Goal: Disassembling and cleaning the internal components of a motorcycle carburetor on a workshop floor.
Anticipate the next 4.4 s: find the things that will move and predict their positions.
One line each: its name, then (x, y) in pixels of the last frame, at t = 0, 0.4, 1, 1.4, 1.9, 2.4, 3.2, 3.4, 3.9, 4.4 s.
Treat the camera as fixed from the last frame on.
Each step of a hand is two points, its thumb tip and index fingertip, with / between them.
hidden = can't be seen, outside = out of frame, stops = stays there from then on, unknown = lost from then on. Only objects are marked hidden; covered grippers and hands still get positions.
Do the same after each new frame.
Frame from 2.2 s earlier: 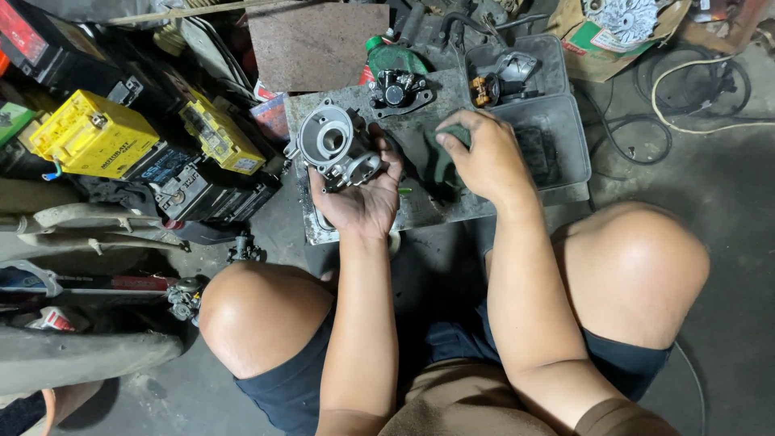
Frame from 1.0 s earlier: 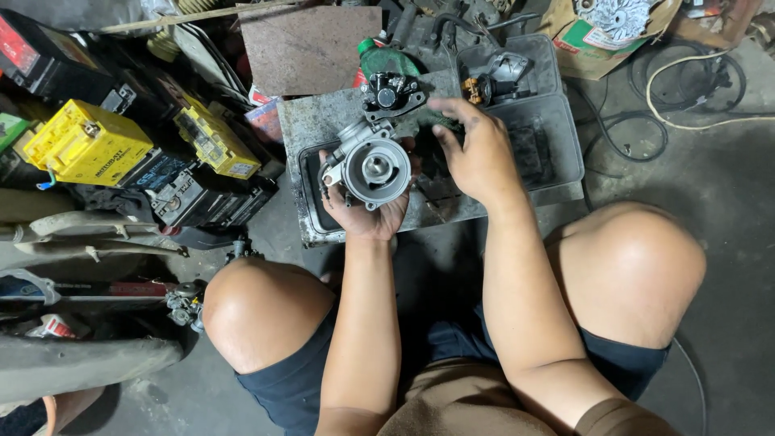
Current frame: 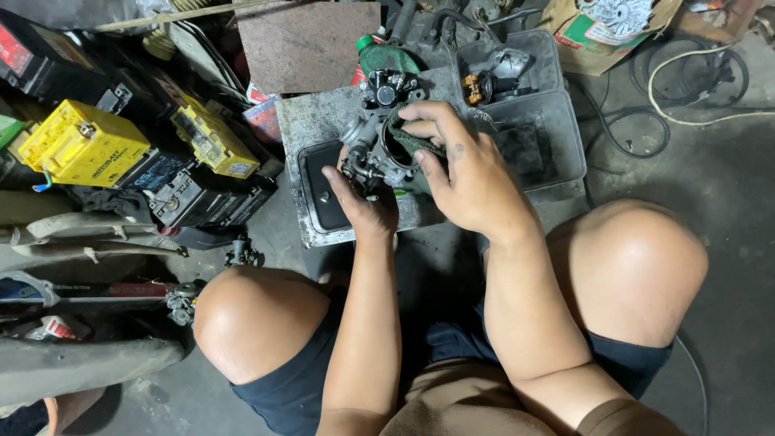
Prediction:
silver carburetor body: (379, 153) (389, 146) (394, 146) (383, 151) (370, 158) (361, 158) (411, 172) (414, 172) (370, 153) (381, 134)
dark green rag: (418, 151) (424, 154) (432, 156) (415, 144) (451, 128) (443, 113) stops
left hand: (321, 167)/(355, 127) (366, 166)/(362, 145) (372, 167)/(379, 127) (337, 151)/(367, 128) (319, 158)/(373, 123) (313, 153)/(371, 124) (351, 158)/(387, 142) (357, 159)/(391, 142) (332, 151)/(373, 128) (320, 150)/(370, 122)
right hand: (421, 154)/(406, 113) (430, 155)/(421, 106) (450, 149)/(465, 79) (431, 161)/(410, 111) (491, 111)/(513, 47) (441, 139)/(442, 108) (422, 143)/(429, 146) (431, 127)/(431, 146) (422, 178)/(417, 142) (383, 179)/(409, 127)

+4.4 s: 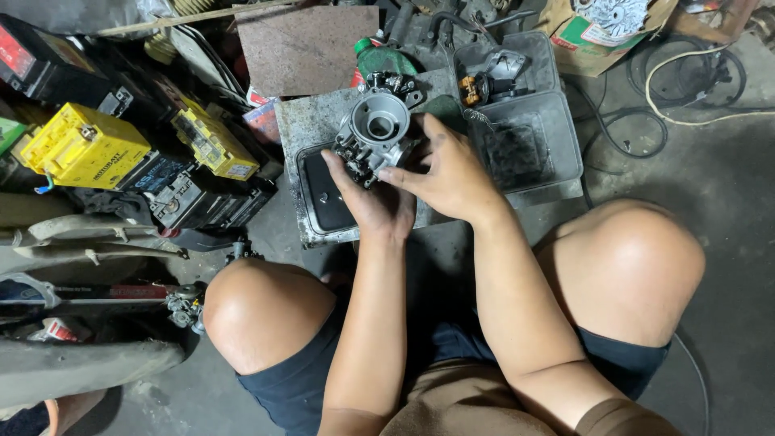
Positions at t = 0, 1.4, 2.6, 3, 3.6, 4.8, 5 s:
silver carburetor body: (377, 133) (395, 155) (390, 149) (401, 139) (392, 147) (451, 93) (453, 95)
dark green rag: (443, 114) (443, 114) (443, 114) (443, 114) (443, 114) (437, 146) (430, 138)
left hand: (315, 150)/(365, 121) (303, 146)/(356, 107) (323, 154)/(292, 150) (328, 154)/(294, 149) (340, 159)/(298, 139) (456, 179)/(452, 169) (451, 172)/(442, 156)
right hand: (379, 179)/(404, 126) (422, 143)/(410, 139) (414, 140)/(415, 137) (430, 124)/(425, 126) (417, 148)/(418, 137) (482, 97)/(477, 85) (486, 106)/(484, 84)

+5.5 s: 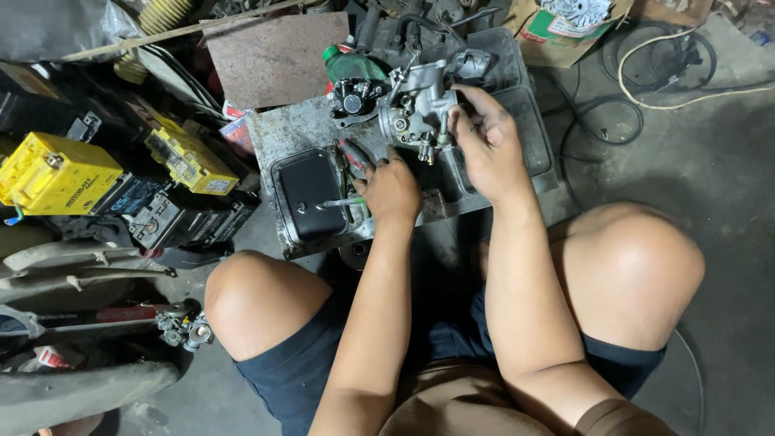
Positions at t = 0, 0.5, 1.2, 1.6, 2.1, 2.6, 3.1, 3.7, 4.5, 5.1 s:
silver carburetor body: (419, 108) (428, 96) (414, 103) (416, 107) (429, 97) (427, 97) (433, 97) (438, 101) (447, 100) (463, 111)
left hand: (399, 175)/(394, 157) (402, 144)/(396, 134) (393, 133)/(375, 124) (381, 140)/(372, 129) (404, 150)/(402, 139) (406, 141)/(399, 137) (383, 137)/(382, 142) (406, 139)/(380, 115) (395, 142)/(378, 125) (414, 146)/(378, 102)
right hand: (454, 111)/(447, 93) (460, 107)/(459, 82) (436, 119)/(442, 85) (443, 119)/(445, 87) (452, 108)/(454, 86) (441, 115)/(447, 85) (459, 104)/(461, 78) (468, 98)/(454, 98) (480, 85)/(473, 97) (491, 91)/(480, 105)

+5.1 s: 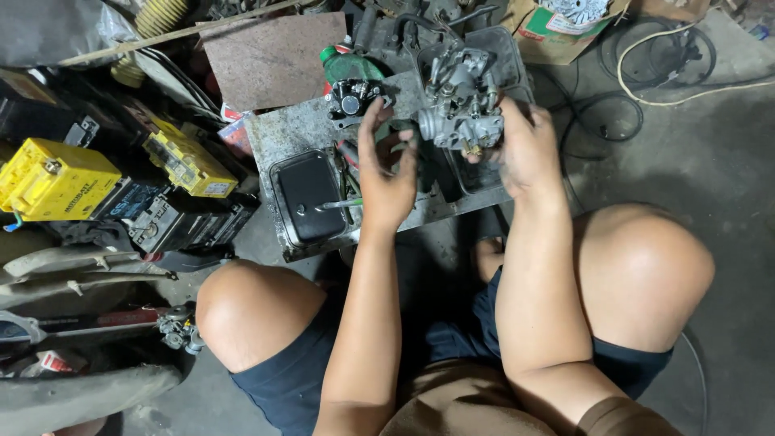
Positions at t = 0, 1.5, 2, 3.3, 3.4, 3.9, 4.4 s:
silver carburetor body: (463, 109) (386, 163) (335, 170) (298, 177) stops
orange carburetor float: hidden hidden hidden hidden hidden (418, 62) (358, 171)
left hand: (414, 145)/(378, 100) (332, 138)/(397, 140) (293, 160)/(338, 144) (264, 180)/(310, 140) (266, 179)/(311, 140) (266, 183)/(310, 144) (267, 185)/(306, 148)
right hand: (491, 88)/(480, 103) (398, 155)/(417, 148) (358, 147)/(355, 145) (446, 77)/(472, 65) (448, 73)/(469, 70) (414, 58)/(431, 59) (339, 149)/(342, 145)

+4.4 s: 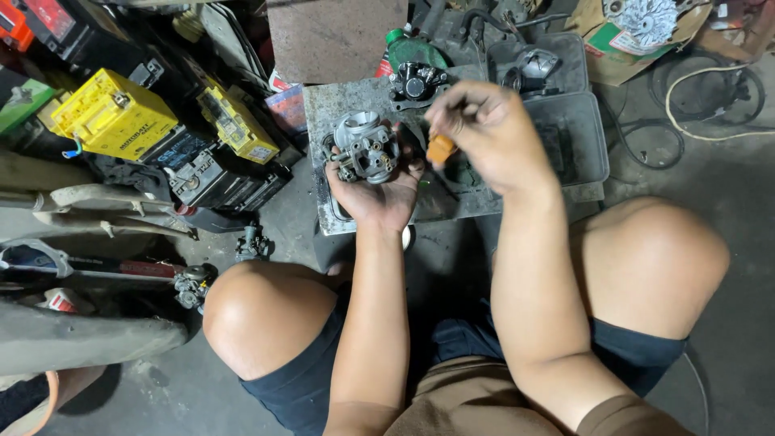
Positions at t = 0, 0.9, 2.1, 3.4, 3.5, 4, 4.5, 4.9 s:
silver carburetor body: (363, 149) (371, 141) (377, 136) (383, 134) (382, 133) (392, 135) stops
orange carburetor float: (442, 145) (386, 159) (390, 143) (391, 144) (389, 142) (398, 142) (405, 143) (407, 146)
long metal coil spring: (509, 113) (509, 113) (509, 113) (514, 121) (517, 115) (569, 126) (571, 114) (571, 114)
left hand: (334, 150)/(379, 120) (316, 137)/(392, 127) (396, 158)/(395, 141) (394, 155)/(405, 135) (392, 154)/(403, 133) (399, 154)/(411, 132) (407, 156)/(414, 134) (410, 159)/(412, 136)
right hand: (430, 120)/(432, 118) (394, 151)/(396, 145) (414, 120)/(410, 114) (514, 135)/(515, 121) (517, 133)/(521, 122) (557, 134)/(579, 131) (514, 135)/(512, 125) (517, 133)/(515, 127)

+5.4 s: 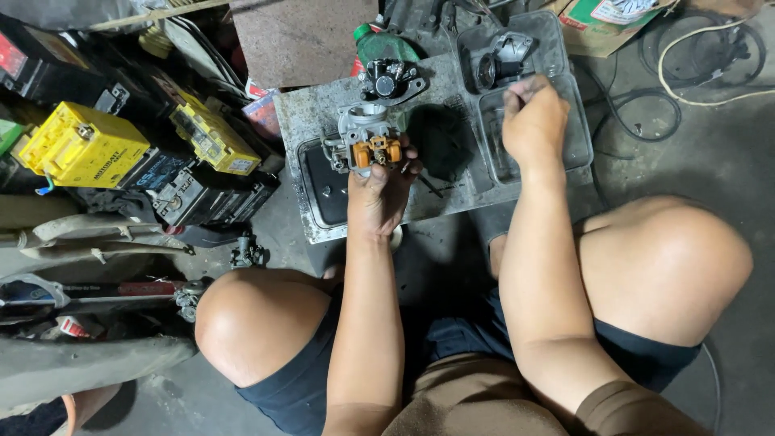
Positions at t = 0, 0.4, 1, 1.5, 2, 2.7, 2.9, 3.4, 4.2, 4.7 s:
silver carburetor body: (366, 140) (379, 140) (371, 142) (366, 146) (369, 146) (380, 146) (386, 146) (387, 146) (374, 143) (376, 143)
orange carburetor float: (377, 151) (392, 154) (390, 159) (385, 165) (387, 167) (402, 170) (410, 172) (410, 171) (390, 150) (397, 146)
left hand: (376, 168)/(389, 138) (396, 169)/(396, 148) (397, 169)/(394, 151) (393, 177)/(388, 154) (392, 178)/(388, 155) (409, 180)/(403, 160) (417, 181)/(411, 160) (414, 177)/(412, 159) (400, 157)/(396, 150) (412, 159)/(404, 154)
right hand: (515, 101)/(513, 100) (424, 125)/(420, 117) (404, 148)/(396, 150) (397, 159)/(383, 146) (390, 167)/(381, 154) (413, 174)/(393, 152) (422, 174)/(400, 150) (427, 171)/(402, 143) (413, 157)/(405, 143) (414, 138)/(405, 128)

